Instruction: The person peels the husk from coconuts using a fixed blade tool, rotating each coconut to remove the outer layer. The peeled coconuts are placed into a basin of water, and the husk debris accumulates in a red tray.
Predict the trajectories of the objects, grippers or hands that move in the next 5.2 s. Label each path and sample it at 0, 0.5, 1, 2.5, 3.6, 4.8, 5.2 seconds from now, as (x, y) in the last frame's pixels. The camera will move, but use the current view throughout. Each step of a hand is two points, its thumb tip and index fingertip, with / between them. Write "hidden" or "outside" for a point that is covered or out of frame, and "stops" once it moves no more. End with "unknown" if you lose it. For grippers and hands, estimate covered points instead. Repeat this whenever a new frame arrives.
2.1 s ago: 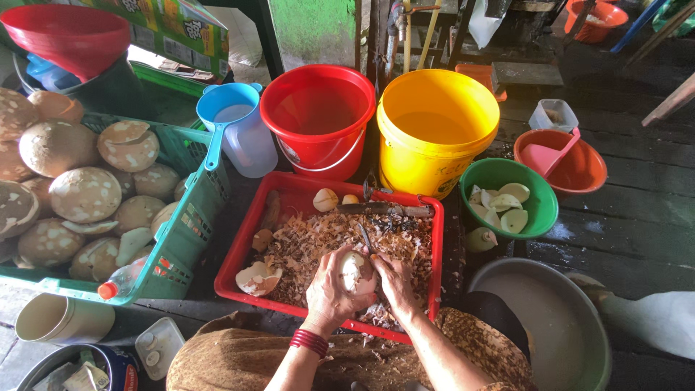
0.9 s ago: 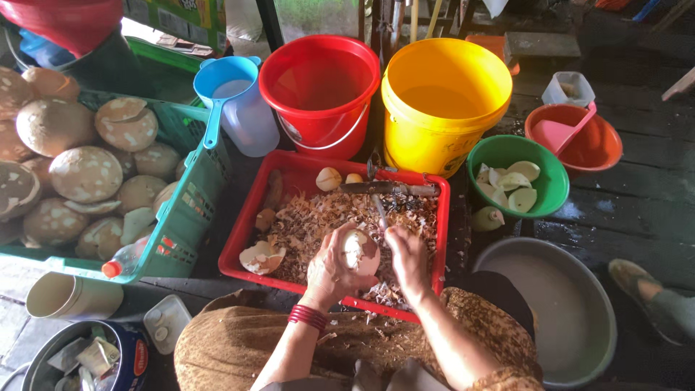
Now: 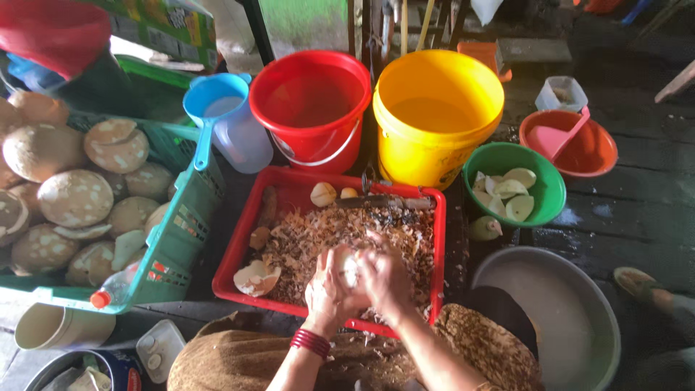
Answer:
peeled white coconut: (351, 273) (347, 274) (351, 267) (346, 269) (348, 265) (308, 254) (296, 257)
small metal peeling tool: hidden hidden hidden (340, 257) hidden (359, 241) (359, 241)
left hand: (371, 290)/(343, 248) (361, 278)/(345, 244) (368, 283)/(337, 240) (367, 273)/(342, 233) (367, 291)/(339, 241) (274, 252)/(313, 237) (262, 257)/(294, 240)
right hand: (363, 253)/(361, 248) (358, 252)/(364, 233) (370, 245)/(368, 243) (358, 258)/(361, 249) (370, 258)/(370, 249) (423, 215)/(404, 195) (413, 241)/(413, 225)

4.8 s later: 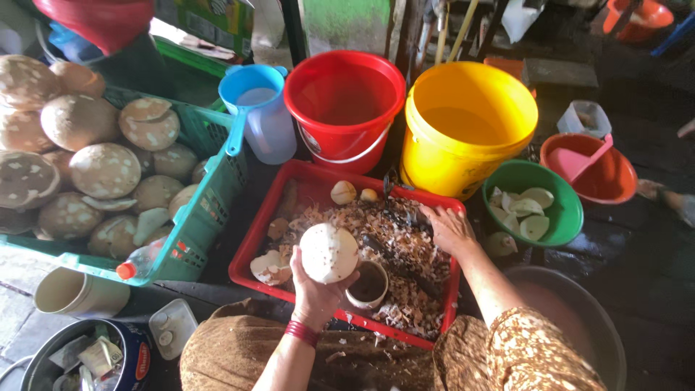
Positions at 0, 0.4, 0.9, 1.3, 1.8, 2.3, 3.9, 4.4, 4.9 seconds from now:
peeled white coconut: (328, 253) (316, 254) (332, 261) (332, 258) (335, 269) (313, 257) (249, 104) (326, 237) (330, 251)
large knife: (404, 210) (401, 215) (361, 286) (364, 297) (346, 285) (314, 251) (393, 225) (338, 252) (338, 263)
left hand: (295, 248)/(333, 237) (283, 251)/(314, 237) (302, 254)/(333, 243) (301, 256)/(329, 245) (300, 255)/(338, 246) (279, 255)/(306, 242) (214, 116)/(247, 97) (287, 230)/(327, 218) (297, 246)/(330, 233)
right hand: (442, 226)/(425, 205) (431, 252)/(432, 235) (378, 315)/(371, 305) (374, 316)/(374, 318) (357, 314)/(360, 327) (352, 271)/(363, 268) (401, 273)/(397, 267) (372, 286)/(364, 299) (351, 282)/(349, 295)

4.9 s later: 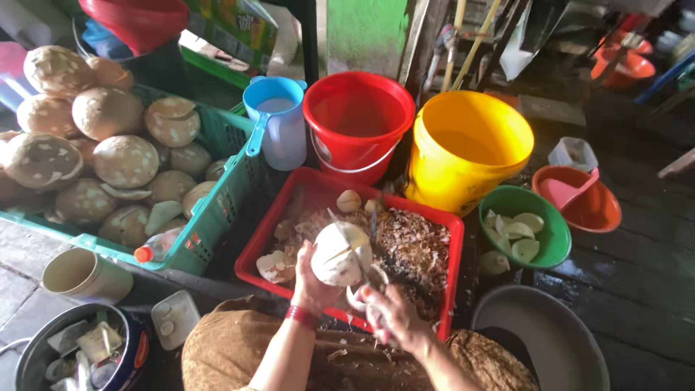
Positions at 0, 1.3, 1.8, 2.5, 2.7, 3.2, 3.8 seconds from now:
peeled white coconut: (341, 254) (370, 281) (365, 289) (337, 325) (352, 283) (389, 294) (396, 323)
large knife: (357, 261) (421, 254) stops
left hand: (310, 247)/(342, 238) (388, 297)/(372, 256) (375, 310)/(367, 263) (316, 318)/(353, 283) (321, 271)/(335, 246) (380, 300)/(375, 261) (366, 339)/(381, 295)
right hand: (359, 284)/(356, 298) (387, 305)/(375, 258) (379, 296)/(372, 260) (420, 304)/(396, 280) (443, 286)/(429, 253) (410, 294)/(401, 273) (437, 338)/(422, 291)

